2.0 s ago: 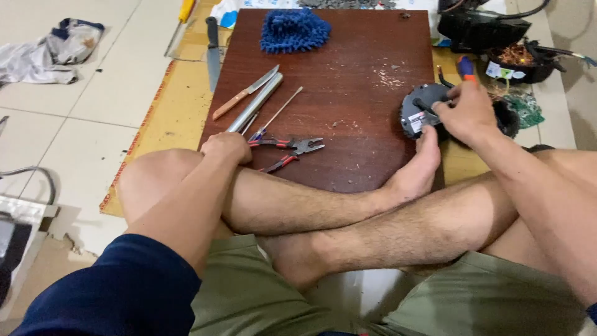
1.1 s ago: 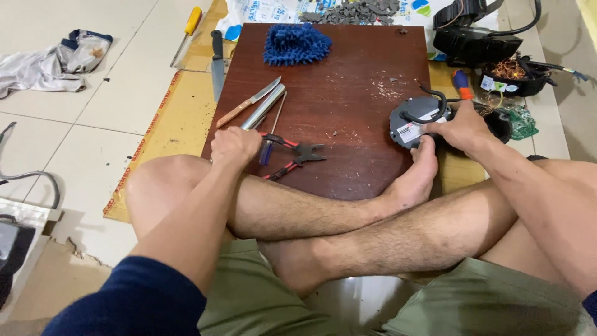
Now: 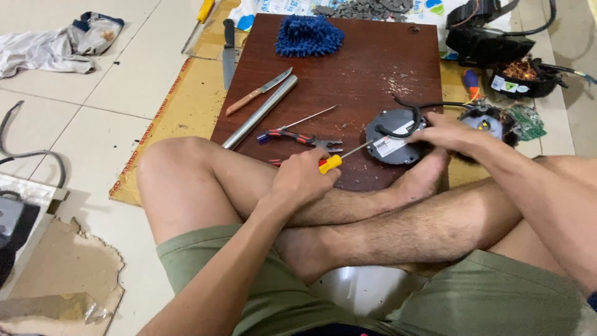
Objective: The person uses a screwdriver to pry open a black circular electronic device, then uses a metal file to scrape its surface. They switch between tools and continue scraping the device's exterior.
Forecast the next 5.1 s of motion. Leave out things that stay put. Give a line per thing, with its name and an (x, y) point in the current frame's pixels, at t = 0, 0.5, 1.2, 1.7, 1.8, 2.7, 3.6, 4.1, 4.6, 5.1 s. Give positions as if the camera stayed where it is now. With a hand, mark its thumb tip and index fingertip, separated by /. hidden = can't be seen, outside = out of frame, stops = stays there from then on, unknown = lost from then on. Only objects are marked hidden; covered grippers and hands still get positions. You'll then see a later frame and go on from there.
round black motor with white label and cable: (395, 136) (401, 138) (378, 136) (377, 144) (391, 139) (384, 149) (380, 152) stops
yellow and red handled screwdriver: (336, 161) (335, 167) (331, 171) (337, 162) (333, 161) (329, 159) (332, 170) (322, 166) (330, 172) (326, 172)
left hand: (337, 171)/(325, 159) (339, 175)/(332, 164) (336, 180)/(328, 171) (340, 166)/(335, 154) (334, 167)/(329, 155) (331, 164)/(328, 155) (332, 170)/(324, 174) (328, 161)/(328, 173) (323, 165)/(328, 177) (318, 165)/(312, 175)
right hand: (410, 139)/(422, 123) (405, 145)/(426, 122) (387, 127)/(399, 121) (381, 136)/(391, 111) (384, 133)/(405, 107) (376, 138)/(384, 123) (375, 150)/(371, 126) (377, 154)/(370, 128) stops

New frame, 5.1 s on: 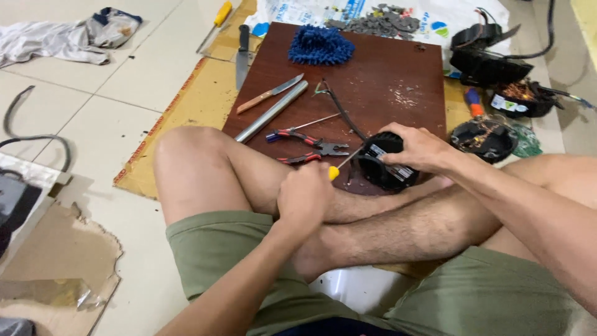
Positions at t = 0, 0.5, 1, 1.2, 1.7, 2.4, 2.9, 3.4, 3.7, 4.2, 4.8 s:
left hand: (326, 164)/(319, 175) (326, 162)/(311, 174) (333, 167)/(319, 174) (333, 178)/(314, 172) (328, 168)/(309, 176) (346, 179)/(314, 166) (340, 178)/(320, 176) (340, 177)/(326, 182) (341, 180)/(323, 177) (343, 176)/(328, 189) (349, 162)/(337, 192)

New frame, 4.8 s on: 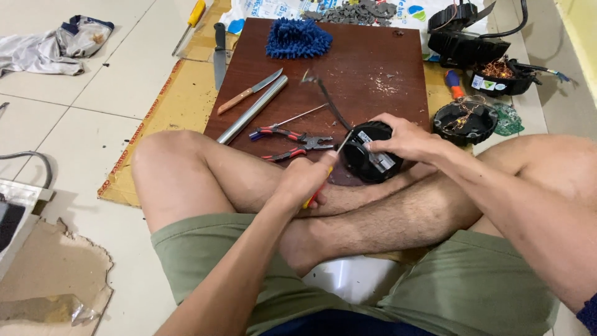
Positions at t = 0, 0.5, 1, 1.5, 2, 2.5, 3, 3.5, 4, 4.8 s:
round black motor with white label and cable: (371, 153) (368, 154) (370, 154) (377, 136) (387, 139) (391, 137) (391, 137) (379, 137) (379, 148) (362, 158)
yellow and red handled screwdriver: (327, 171) (323, 170) (323, 171) (302, 150) (306, 151) (292, 163) (294, 161) (306, 161) (317, 166) (332, 160)
left hand: (332, 155)/(323, 185) (331, 152)/(325, 175) (335, 149)/(329, 170) (303, 132)/(310, 149) (313, 151)/(313, 157) (297, 162)/(301, 169) (297, 159)/(301, 162) (313, 177)/(313, 167) (319, 175)/(319, 166) (332, 166)/(328, 151)
right hand: (365, 148)/(366, 125) (366, 149)/(371, 130) (360, 133)/(356, 121) (393, 114)/(402, 112) (389, 113)/(392, 106) (308, 186)/(308, 200) (342, 141)/(334, 149) (372, 123)/(374, 116) (385, 140)/(398, 133) (361, 151)/(367, 142)

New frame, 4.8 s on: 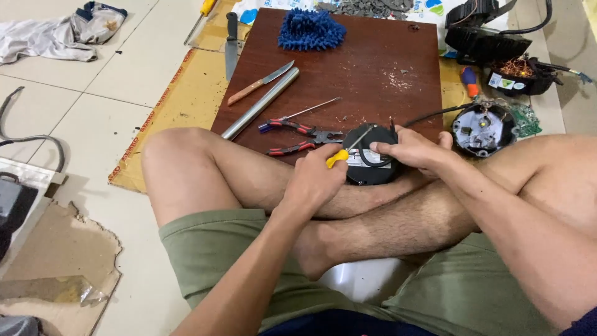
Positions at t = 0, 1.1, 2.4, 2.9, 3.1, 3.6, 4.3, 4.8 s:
round black motor with white label and cable: (371, 155) (390, 145) (385, 144) stops
yellow and red handled screwdriver: (341, 155) (358, 153) (342, 171) (345, 171) (348, 173) (341, 173) (339, 170) (338, 166)
left hand: (341, 161)/(338, 146) (355, 148)/(365, 155) (349, 176)/(332, 185) (352, 177)/(341, 185) (341, 169)/(350, 189) (334, 168)/(336, 191) (347, 173)/(332, 181) (338, 175)/(325, 182)
right hand: (371, 147)/(377, 139) (385, 143)/(394, 122) (380, 149)/(387, 122) stops

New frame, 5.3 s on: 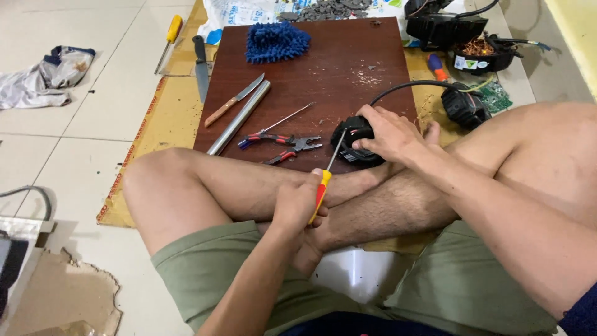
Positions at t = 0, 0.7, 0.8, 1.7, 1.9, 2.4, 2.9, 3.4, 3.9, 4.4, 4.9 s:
left hand: (319, 169)/(325, 190) (331, 174)/(332, 191) (335, 175)/(336, 191) (329, 165)/(340, 188) (337, 166)/(340, 189) (339, 167)/(340, 187) (327, 166)/(343, 187) (311, 157)/(323, 177) (309, 162)/(322, 181) stops
right hand: (354, 146)/(360, 119) (355, 149)/(365, 123) (355, 148)/(366, 123) (357, 148)/(364, 122) (357, 148)/(366, 121) (356, 148)/(364, 122) (356, 147)/(366, 122) (355, 143)/(372, 121) (352, 125)/(352, 117) (384, 78)/(390, 74) (408, 114)/(413, 106)

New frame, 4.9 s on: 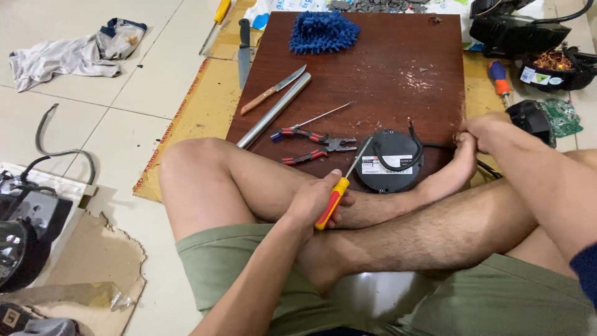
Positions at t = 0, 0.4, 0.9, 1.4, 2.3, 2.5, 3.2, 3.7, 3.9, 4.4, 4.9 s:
round black motor with white label and cable: (388, 161) (388, 161) (388, 161) (388, 161) (388, 161) (390, 163) (400, 156) (396, 159) (395, 160) stops
yellow and red handled screwdriver: (340, 186) (343, 184) (344, 185) (343, 186) (350, 184) (342, 183) (348, 172) (354, 170) (355, 171) (352, 170) (353, 184)
black ribbed motor housing shell with copper scraps: (532, 121) (532, 121) (521, 125) (517, 117) (542, 133) stops
left hand: (337, 170)/(346, 188) (340, 169)/(349, 188) (340, 170)/(349, 185) (340, 170)/(350, 187) (352, 181)/(352, 191) (345, 180)/(349, 192) (349, 171)/(345, 182) (355, 171)/(347, 174) (358, 171)/(350, 173) (357, 174)/(343, 180) (358, 182)/(364, 198)
right hand: (453, 126)/(460, 118) (531, 95)/(542, 89) (511, 120)/(517, 121) (497, 119)/(500, 125) (432, 94)/(443, 95) (369, 147)/(378, 124) (405, 137)/(425, 112) (391, 146)/(406, 129) (390, 144)/(404, 129) (385, 148)/(399, 132) (386, 150)/(394, 128)

